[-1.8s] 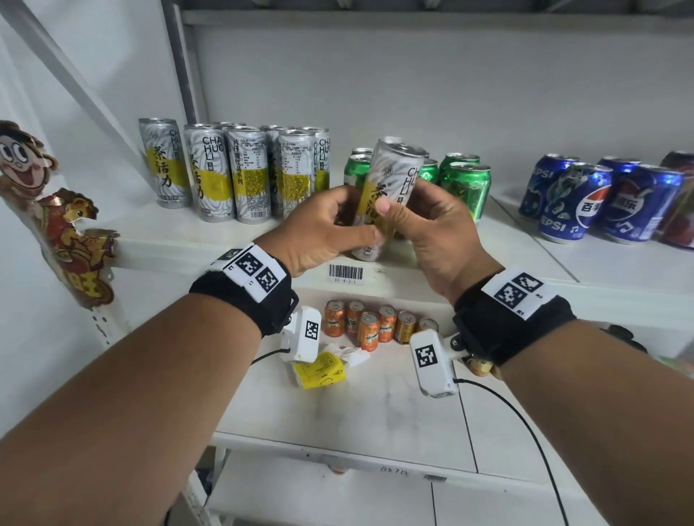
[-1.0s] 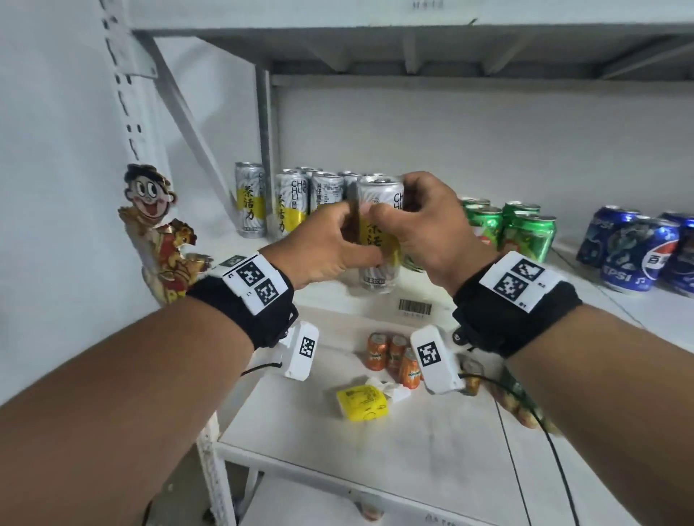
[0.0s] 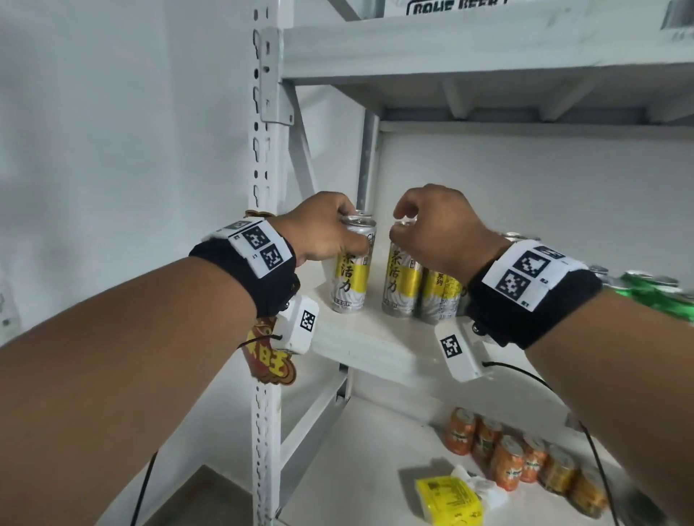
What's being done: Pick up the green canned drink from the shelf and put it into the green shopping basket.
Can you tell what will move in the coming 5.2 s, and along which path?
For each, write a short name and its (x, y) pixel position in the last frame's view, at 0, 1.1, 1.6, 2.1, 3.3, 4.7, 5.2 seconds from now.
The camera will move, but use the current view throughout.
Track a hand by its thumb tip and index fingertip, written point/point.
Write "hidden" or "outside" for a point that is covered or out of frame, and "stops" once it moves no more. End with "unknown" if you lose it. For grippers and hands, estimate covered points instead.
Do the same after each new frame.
silver and yellow tea can: (403, 271) (392, 271) (546, 322) outside (623, 331) (612, 323) (608, 331)
left hand: (363, 248)/(357, 226) (371, 265)/(374, 236) (569, 357)/(572, 309) outside (652, 405)/(615, 331) (666, 365)/(600, 349) (645, 356)/(584, 352)
right hand: (395, 225)/(397, 215) (377, 237)/(396, 215) (547, 263)/(580, 243) outside (643, 370)/(634, 335) (633, 399)/(614, 357) (641, 375)/(633, 376)

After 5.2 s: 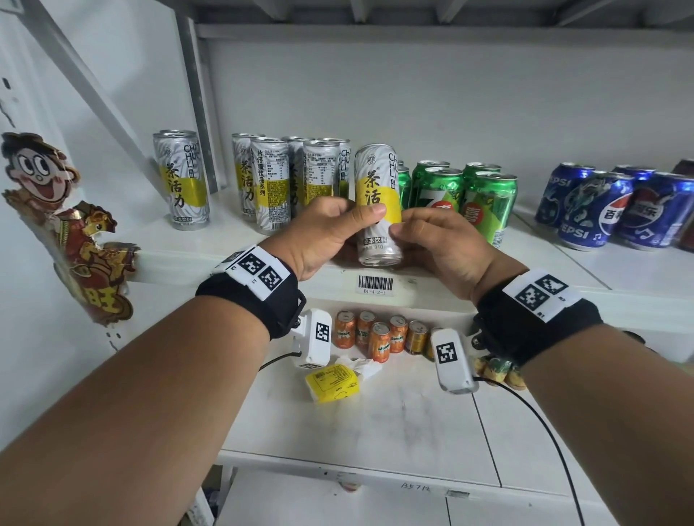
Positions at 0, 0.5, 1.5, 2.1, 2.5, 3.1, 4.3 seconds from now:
silver and yellow tea can: (377, 204) (384, 199) (394, 207) (396, 210) (389, 216) (389, 208) (393, 206)
left hand: (384, 213)/(373, 226) (385, 222)/(377, 219) (403, 254)/(391, 217) (397, 258)/(390, 220) (391, 260)/(384, 206) (401, 261)/(387, 218) (407, 261)/(386, 228)
right hand: (392, 230)/(387, 231) (388, 242)/(387, 217) (397, 210)/(398, 209) (392, 215)/(389, 213) (380, 252)/(384, 207) (386, 227)/(387, 209) (386, 219)/(392, 209)

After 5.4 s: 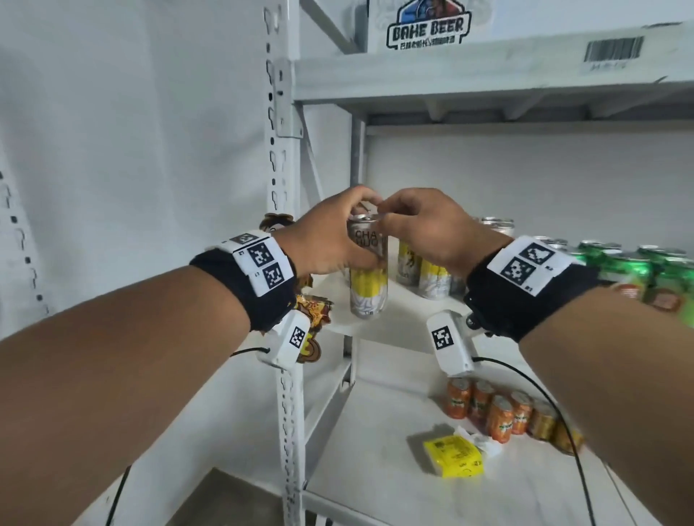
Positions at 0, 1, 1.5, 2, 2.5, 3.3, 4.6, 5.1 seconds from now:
silver and yellow tea can: (368, 266) (348, 259) stops
silver and yellow tea can: (408, 260) (402, 249) (396, 232) (494, 277) (588, 292) (588, 293) (598, 285) (597, 291)
left hand: (380, 265)/(382, 208) (363, 250)/(363, 216) (395, 244)/(389, 201) (505, 296)/(503, 267) (611, 319)/(586, 286) (620, 334)/(590, 296) (615, 334)/(590, 292) (616, 343)/(585, 292)
right hand: (375, 219)/(377, 215) (391, 227)/(403, 215) (388, 204)/(388, 192) (485, 249)/(505, 222) (589, 285)/(585, 278) (602, 290)/(584, 294) (617, 290)/(593, 287) (606, 291)/(598, 283)

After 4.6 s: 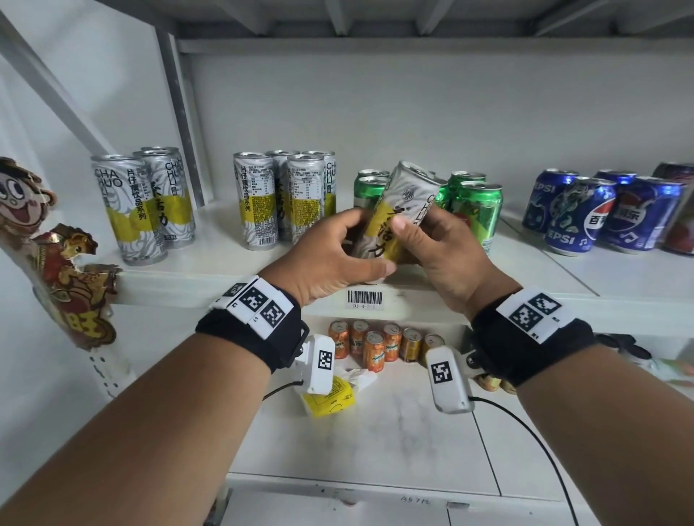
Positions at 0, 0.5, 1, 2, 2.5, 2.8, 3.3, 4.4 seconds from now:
silver and yellow tea can: (395, 215) (398, 222) (400, 216) (389, 216) (386, 220) (386, 214) (394, 218) (298, 196)
left hand: (397, 264)/(388, 223) (397, 273)/(386, 224) (401, 277)/(386, 222) (410, 275)/(394, 227) (397, 271)/(390, 231) (396, 272)/(386, 222) (398, 271)/(379, 222) (309, 237)/(303, 209)
right hand: (393, 218)/(390, 218) (398, 220)/(398, 213) (402, 226)/(398, 210) (390, 238)/(384, 219) (402, 231)/(391, 212) (395, 237)/(388, 216) (386, 228)/(398, 220) (273, 175)/(297, 150)

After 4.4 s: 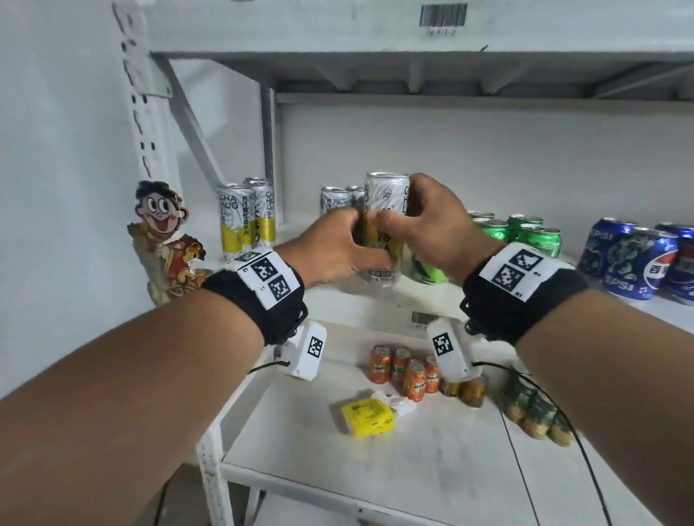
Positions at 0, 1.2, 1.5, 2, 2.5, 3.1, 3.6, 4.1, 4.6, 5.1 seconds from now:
silver and yellow tea can: (236, 222) (241, 230) (239, 233) (276, 232) (290, 230) stops
silver and yellow tea can: (384, 228) (289, 222) (282, 226) (303, 232) (317, 220) stops
silver and yellow tea can: (335, 204) (335, 204) (335, 204) (335, 204) (335, 204) (331, 229) (330, 234) (423, 247) (490, 262) (462, 258)
left hand: (390, 262)/(384, 239) (254, 205)/(239, 200) (252, 207)/(241, 197) (282, 221)/(278, 202) (301, 219)/(289, 201) (309, 215)/(294, 201) (315, 225)/(310, 201) (427, 267)/(424, 254) (509, 280)/(494, 259) (467, 284)/(460, 258)
right hand: (370, 211)/(387, 192) (270, 192)/(289, 186) (265, 199)/(281, 191) (294, 196)/(286, 192) (307, 196)/(304, 188) (312, 184)/(319, 184) (317, 205)/(323, 193) (409, 208)/(438, 188) (497, 243)/(502, 239) (467, 244)/(464, 248)

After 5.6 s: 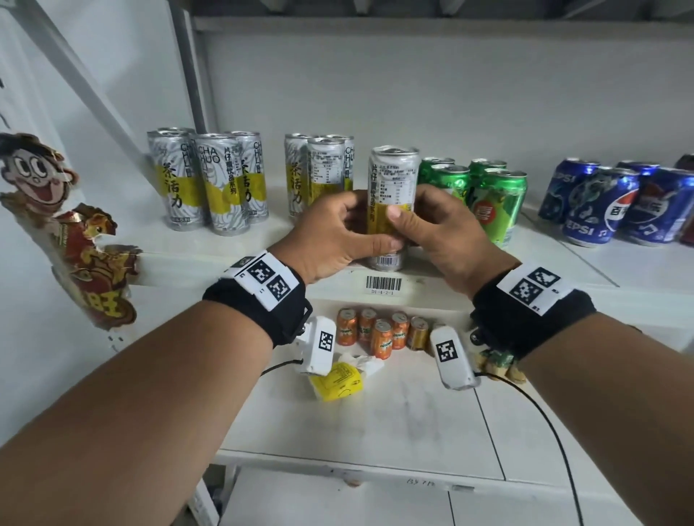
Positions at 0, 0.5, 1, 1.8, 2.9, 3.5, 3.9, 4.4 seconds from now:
silver and yellow tea can: (390, 208) (388, 202) (375, 196) (388, 203) (370, 203) stops
left hand: (399, 243)/(387, 208) (389, 248)/(382, 200) (389, 241)/(381, 201) (379, 219)/(374, 211) (384, 217)/(371, 203) (370, 199)/(371, 210) (368, 187)/(368, 214) (380, 206)/(370, 199)
right hand: (393, 209)/(389, 201) (389, 223)/(401, 209) (396, 207)/(387, 186) (409, 197)/(399, 203) (381, 235)/(377, 205) (379, 237)/(374, 224) (376, 249)/(374, 226) (376, 247)/(377, 220)

